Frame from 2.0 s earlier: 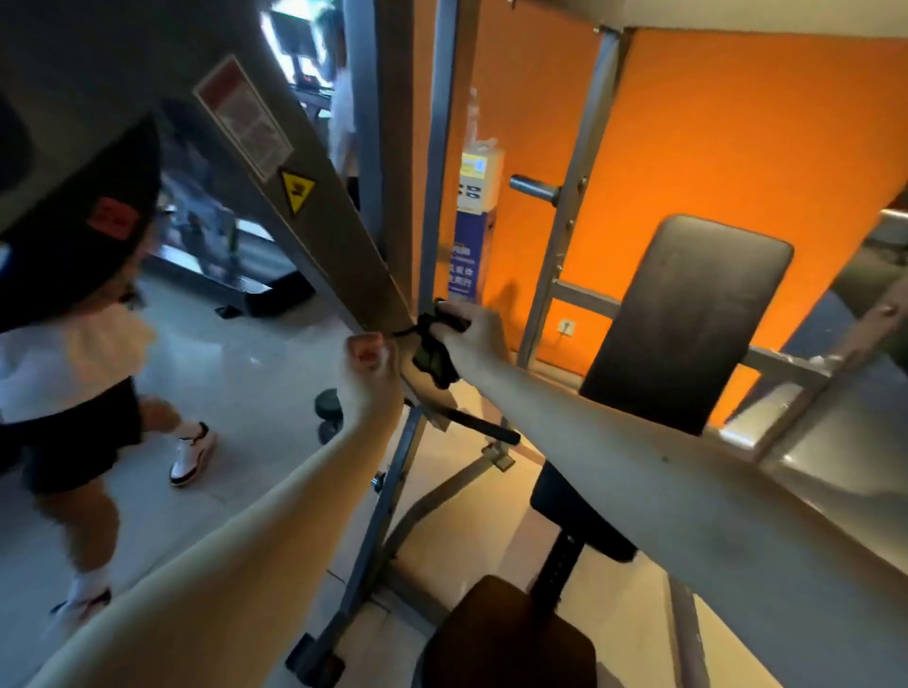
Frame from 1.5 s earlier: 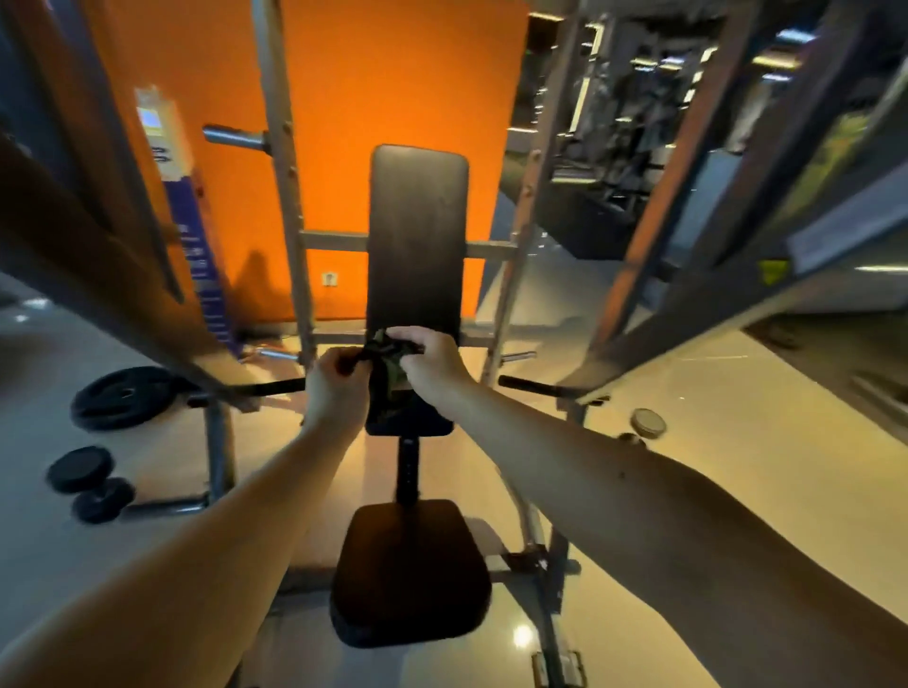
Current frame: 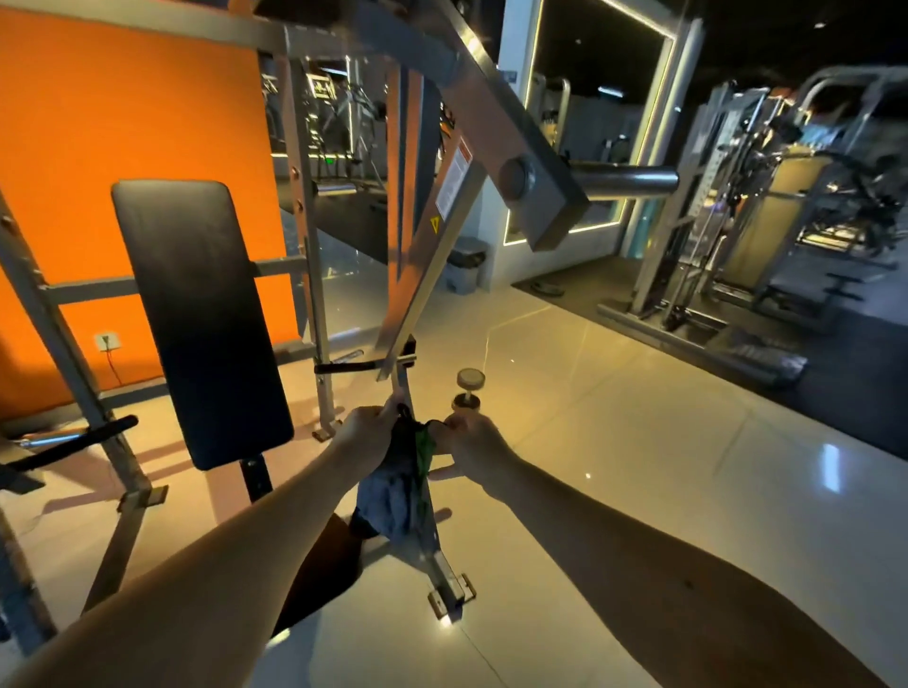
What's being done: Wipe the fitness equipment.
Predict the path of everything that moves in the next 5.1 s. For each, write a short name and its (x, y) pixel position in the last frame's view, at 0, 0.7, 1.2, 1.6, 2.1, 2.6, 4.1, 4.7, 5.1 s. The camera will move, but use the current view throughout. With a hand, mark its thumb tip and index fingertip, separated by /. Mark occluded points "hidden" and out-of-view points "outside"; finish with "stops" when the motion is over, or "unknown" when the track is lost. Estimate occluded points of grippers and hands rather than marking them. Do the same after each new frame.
gray and green cleaning cloth: (396, 479) (700, 502) (769, 444) (699, 385) (631, 352) (573, 303) (452, 102) outside (458, 11)
left hand: (399, 389)/(399, 429) (723, 477)/(696, 470) (766, 413)/(754, 414) (677, 360)/(669, 368) (633, 338)/(595, 334) (562, 294)/(561, 302) (458, 88)/(450, 89) (496, 19)/outside (480, 15)/outside
right hand: (431, 429)/(434, 437) (722, 448)/(716, 455) (780, 434)/(761, 426) (719, 371)/(700, 368) (642, 340)/(621, 339) (566, 291)/(573, 293) (453, 88)/(449, 76) (473, 19)/outside (459, 26)/(457, 3)

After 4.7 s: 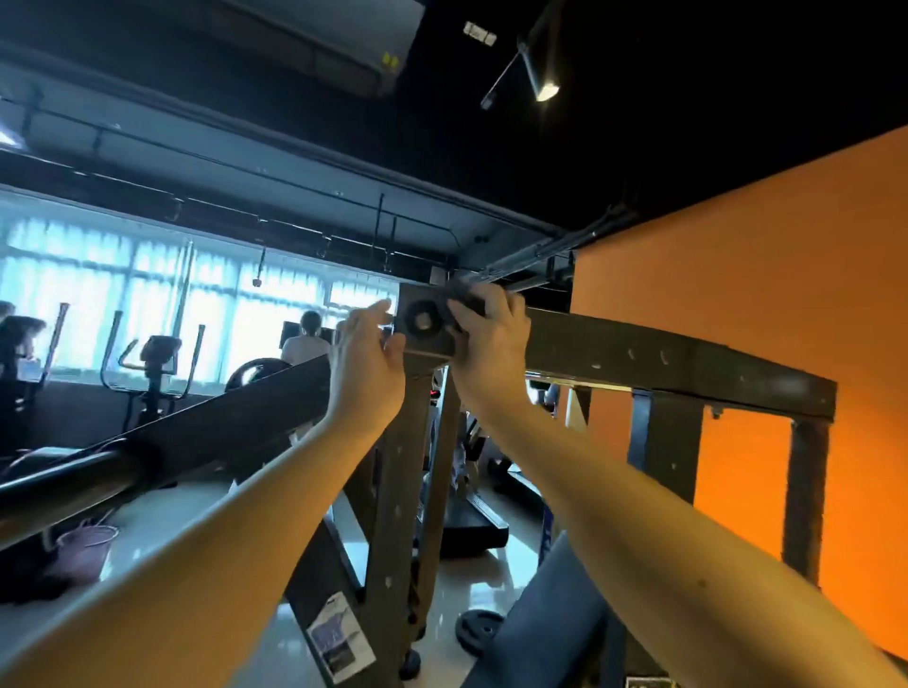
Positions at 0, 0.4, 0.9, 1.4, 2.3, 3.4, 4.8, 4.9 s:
gray and green cleaning cloth: (463, 301) (529, 332) (560, 356) (637, 351) (657, 370) (688, 368) (731, 374) (700, 372)
left hand: (394, 337)/(394, 309) (461, 333)/(451, 305) (513, 338)/(504, 315) (511, 340)/(504, 317) (514, 343)/(504, 317) (658, 360)/(649, 327) (675, 358)/(675, 331) (674, 360)/(672, 331)
right hand: (457, 340)/(449, 312) (527, 350)/(524, 324) (569, 378)/(554, 360) (642, 382)/(627, 353) (653, 390)/(645, 358) (709, 402)/(684, 366) (723, 398)/(720, 366) (703, 398)/(690, 366)

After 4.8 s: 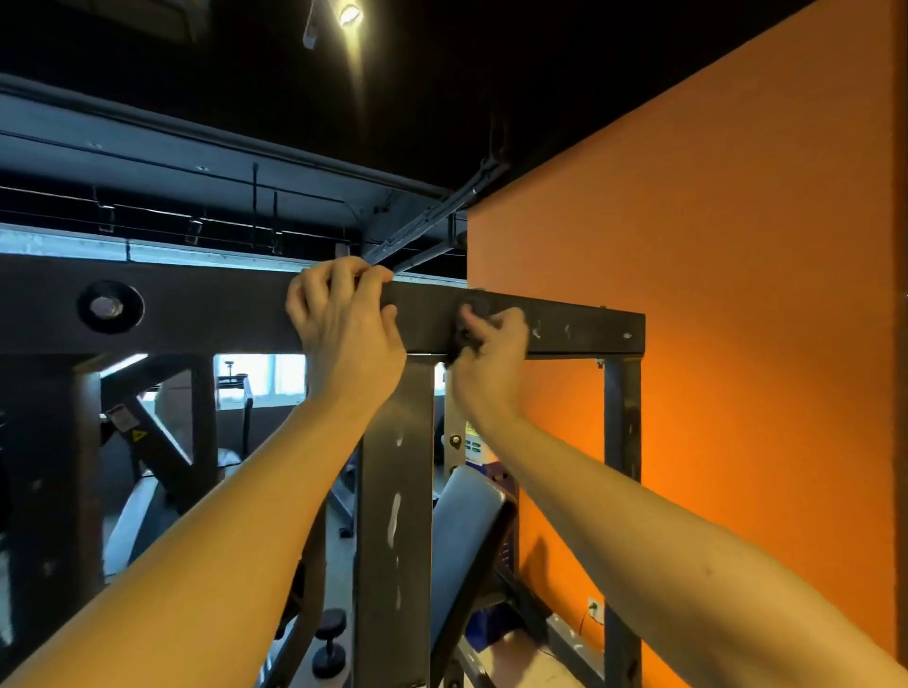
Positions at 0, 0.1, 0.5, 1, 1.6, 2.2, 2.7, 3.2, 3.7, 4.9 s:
gray and green cleaning cloth: (471, 321) (426, 324) (508, 334) (514, 399) (623, 395) (499, 326) (559, 344) (557, 328) (531, 333) (604, 340)
left hand: (386, 311)/(382, 276) (385, 313)/(380, 277) (388, 316)/(380, 276) (500, 356)/(498, 354) (614, 385)/(606, 377) (491, 328)/(477, 292) (486, 335)/(476, 299) (475, 335)/(473, 307) (475, 344)/(472, 312) (574, 340)/(570, 307)
right hand: (469, 350)/(455, 313) (434, 355)/(413, 318) (521, 336)/(500, 318) (525, 360)/(509, 350) (614, 419)/(620, 383) (513, 324)/(508, 315) (562, 341)/(557, 337) (560, 332)/(554, 326) (529, 328)/(524, 329) (603, 341)/(599, 337)

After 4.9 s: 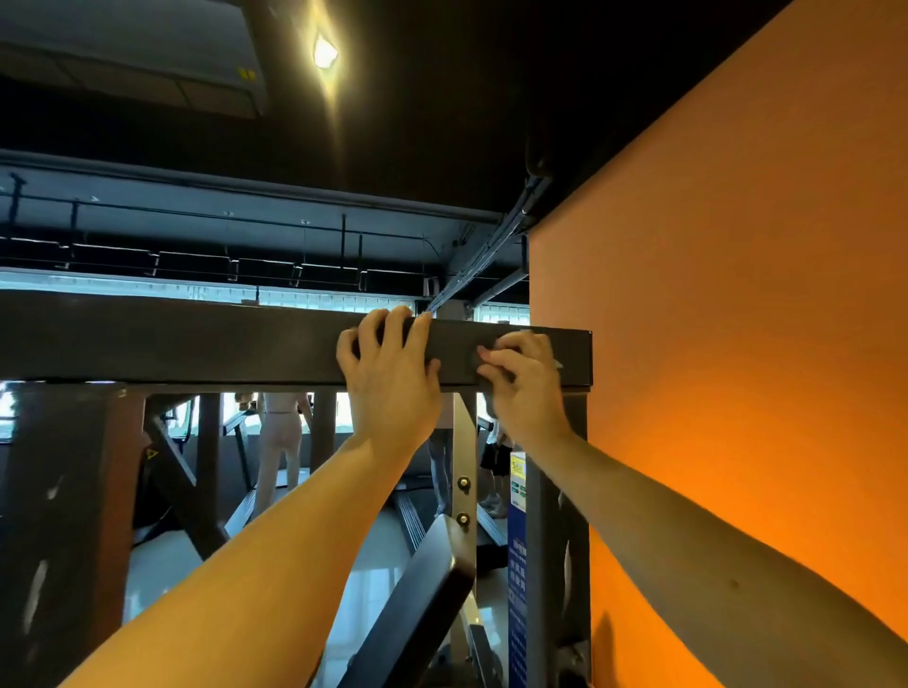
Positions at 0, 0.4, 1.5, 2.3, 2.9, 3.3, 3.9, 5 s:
gray and green cleaning cloth: (490, 365) (515, 364) (511, 318) (449, 503) outside hidden hidden hidden
left hand: (429, 364)/(419, 320) (431, 366)/(418, 318) (429, 370)/(419, 319) (406, 485)/(400, 435) outside unknown
right hand: (487, 365)/(481, 360) (497, 361)/(507, 340) (522, 328)/(514, 306) (450, 477)/(445, 461) outside unknown

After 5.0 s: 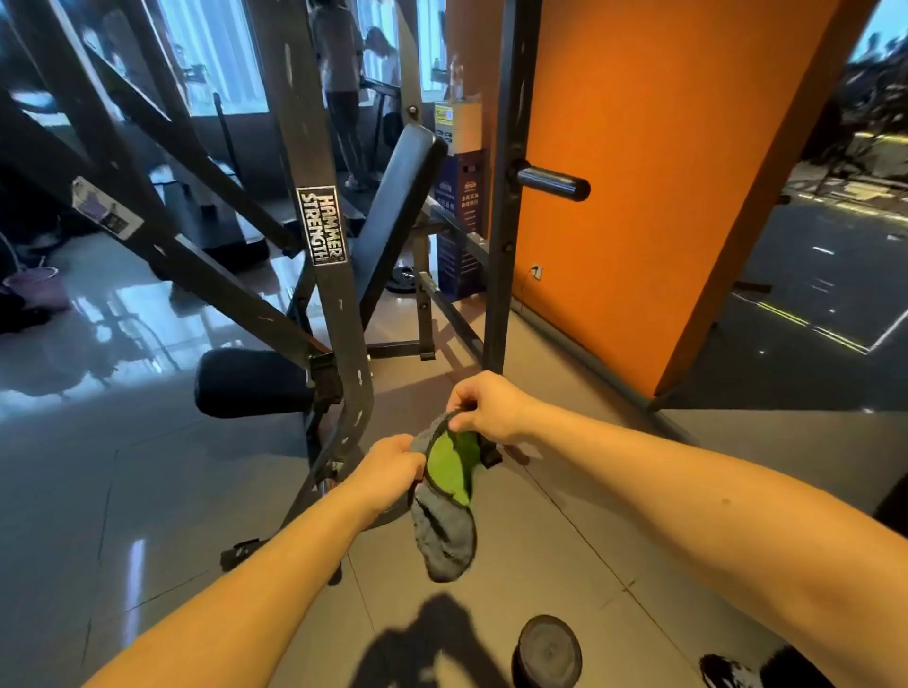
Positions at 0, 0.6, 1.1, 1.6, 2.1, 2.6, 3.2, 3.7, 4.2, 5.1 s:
gray and green cleaning cloth: (447, 489) (433, 510) (463, 495) (452, 492) (487, 490) (532, 479) (425, 458) (308, 360) (286, 182) outside
left hand: (418, 472)/(415, 469) (432, 469)/(433, 472) (432, 454)/(435, 451) (404, 437)/(415, 432) (429, 428)/(430, 410) (513, 448)/(510, 449) (443, 429)/(436, 416) (281, 327)/(282, 315) (268, 163)/(266, 170) (250, 12)/(250, 5)
right hand: (449, 424)/(450, 423) (451, 453)/(448, 503) (479, 492)/(484, 462) (472, 452)/(502, 438) (528, 474)/(555, 444) (563, 476)/(569, 477) (459, 436)/(435, 441) (292, 344)/(301, 344) (288, 186)/(291, 162) outside

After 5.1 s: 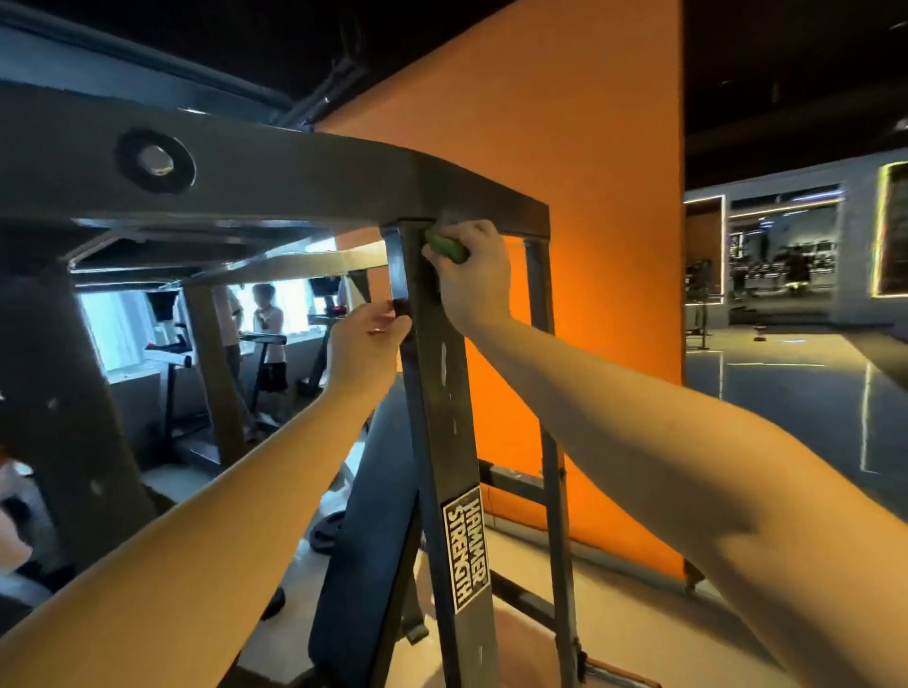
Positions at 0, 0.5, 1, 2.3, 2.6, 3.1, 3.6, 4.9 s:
gray and green cleaning cloth: (447, 247) (438, 260) (451, 337) (456, 439) (448, 332) (458, 371) (454, 413) (461, 500)
left hand: (403, 319)/(403, 312) (403, 320)/(415, 325) (409, 349)/(410, 350) (418, 405)/(414, 386) (418, 416)/(415, 398) (422, 435)/(420, 426) (420, 428)/(414, 413) (411, 493)/(424, 455)
right hand: (431, 254)/(436, 241) (445, 279)/(430, 255) (454, 346)/(441, 329) (458, 454)/(444, 431) (446, 339)/(441, 315) (459, 381)/(450, 363) (458, 430)/(447, 414) (466, 503)/(446, 482)

